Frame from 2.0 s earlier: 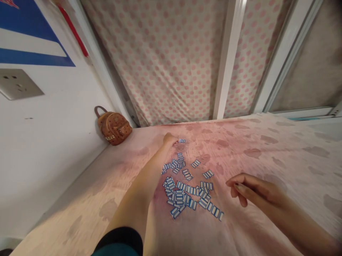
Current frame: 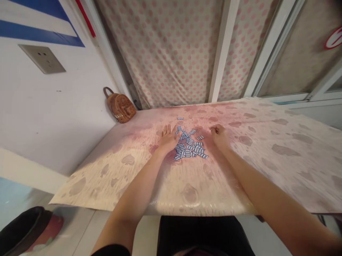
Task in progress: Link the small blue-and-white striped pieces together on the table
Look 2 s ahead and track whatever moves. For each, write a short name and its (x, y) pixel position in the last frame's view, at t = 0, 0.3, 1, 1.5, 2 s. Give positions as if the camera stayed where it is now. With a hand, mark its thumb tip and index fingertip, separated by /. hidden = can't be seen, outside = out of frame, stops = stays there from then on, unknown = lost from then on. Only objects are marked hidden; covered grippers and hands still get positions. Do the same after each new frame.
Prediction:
left hand: (181, 133)/(177, 126) (192, 145)/(182, 130) (189, 156)/(187, 149) (188, 147)/(186, 145) (184, 129)/(181, 131)
right hand: (212, 129)/(209, 130) (212, 130)/(209, 131) (210, 131)/(207, 133) (209, 130)/(207, 132) (186, 130)/(187, 132)

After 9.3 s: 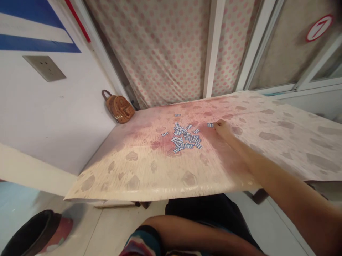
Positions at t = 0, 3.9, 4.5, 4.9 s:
blue-and-white striped linked strip: (211, 125) (194, 118) (192, 119) (192, 121)
right hand: (214, 124)/(214, 127) (198, 116)/(199, 121) (197, 119)/(198, 122) (196, 119)/(197, 123)

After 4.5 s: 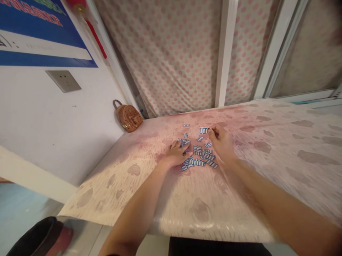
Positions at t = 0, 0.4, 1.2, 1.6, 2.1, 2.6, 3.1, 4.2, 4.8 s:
blue-and-white striped linked strip: (204, 131) (203, 132) (200, 135) (200, 136) (196, 137) (195, 138) (195, 139) (190, 136) (182, 133)
small blue-and-white striped piece: hidden hidden (180, 142) (180, 142) (190, 136) (192, 139) hidden hidden hidden
left hand: (192, 152)/(189, 144) (193, 151)/(190, 145) (183, 144)/(181, 143) (183, 144)/(182, 143) (190, 139)/(188, 139) (193, 140)/(192, 142) (194, 141)/(193, 144) (185, 137)/(186, 138) (177, 135)/(179, 136)
right hand: (209, 130)/(211, 134) (208, 131)/(210, 135) (205, 134)/(206, 137) (205, 135)/(205, 137) (201, 136)/(203, 139) (199, 137)/(203, 139) (199, 138)/(202, 140) (202, 137)/(201, 139) (196, 158)/(189, 165)

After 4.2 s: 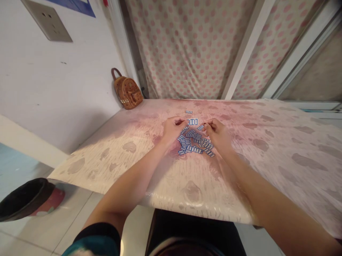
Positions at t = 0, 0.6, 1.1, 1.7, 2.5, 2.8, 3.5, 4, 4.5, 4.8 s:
blue-and-white striped linked strip: (193, 122) (185, 118) (186, 120) (187, 119) (193, 126) (195, 128) (196, 129) (197, 127) (197, 128) (196, 124)
left hand: (188, 122)/(188, 124) (179, 119)/(181, 120) (181, 120)/(182, 121) (181, 120)/(183, 121) (188, 126)/(190, 128) (192, 128)/(193, 129) (194, 129)/(195, 131) (192, 127)/(193, 128) (192, 125)/(194, 127) (191, 123)/(193, 125)
right hand: (205, 125)/(204, 127) (195, 145)/(186, 150) (197, 142)/(189, 146) (188, 143)/(189, 141) (202, 127)/(198, 127) (204, 128)/(202, 127) (201, 129)/(198, 124) (198, 129)/(197, 122) (195, 129)/(192, 125) (198, 127)/(197, 123)

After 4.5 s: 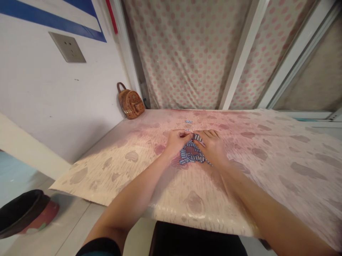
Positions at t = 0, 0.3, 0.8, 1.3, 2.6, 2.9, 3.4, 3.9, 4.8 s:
blue-and-white striped linked strip: (197, 137) (196, 134) (195, 134) (188, 131) (190, 135) (194, 137) (197, 138) (197, 138) (189, 131)
left hand: (193, 135)/(194, 137) (191, 133)/(193, 134) (190, 133)/(191, 134) (183, 130)/(185, 131) (185, 133)/(187, 135) (190, 135)/(192, 137) (195, 136)/(195, 138) (196, 137)/(196, 138) (184, 131)/(185, 131)
right hand: (195, 139)/(192, 134) (198, 137)/(197, 133) (200, 137)/(198, 141) (199, 152)/(195, 158) (197, 141)/(198, 142) (201, 138)/(198, 138) (202, 137)/(204, 136) (200, 137)/(202, 136) (217, 134)/(210, 130)

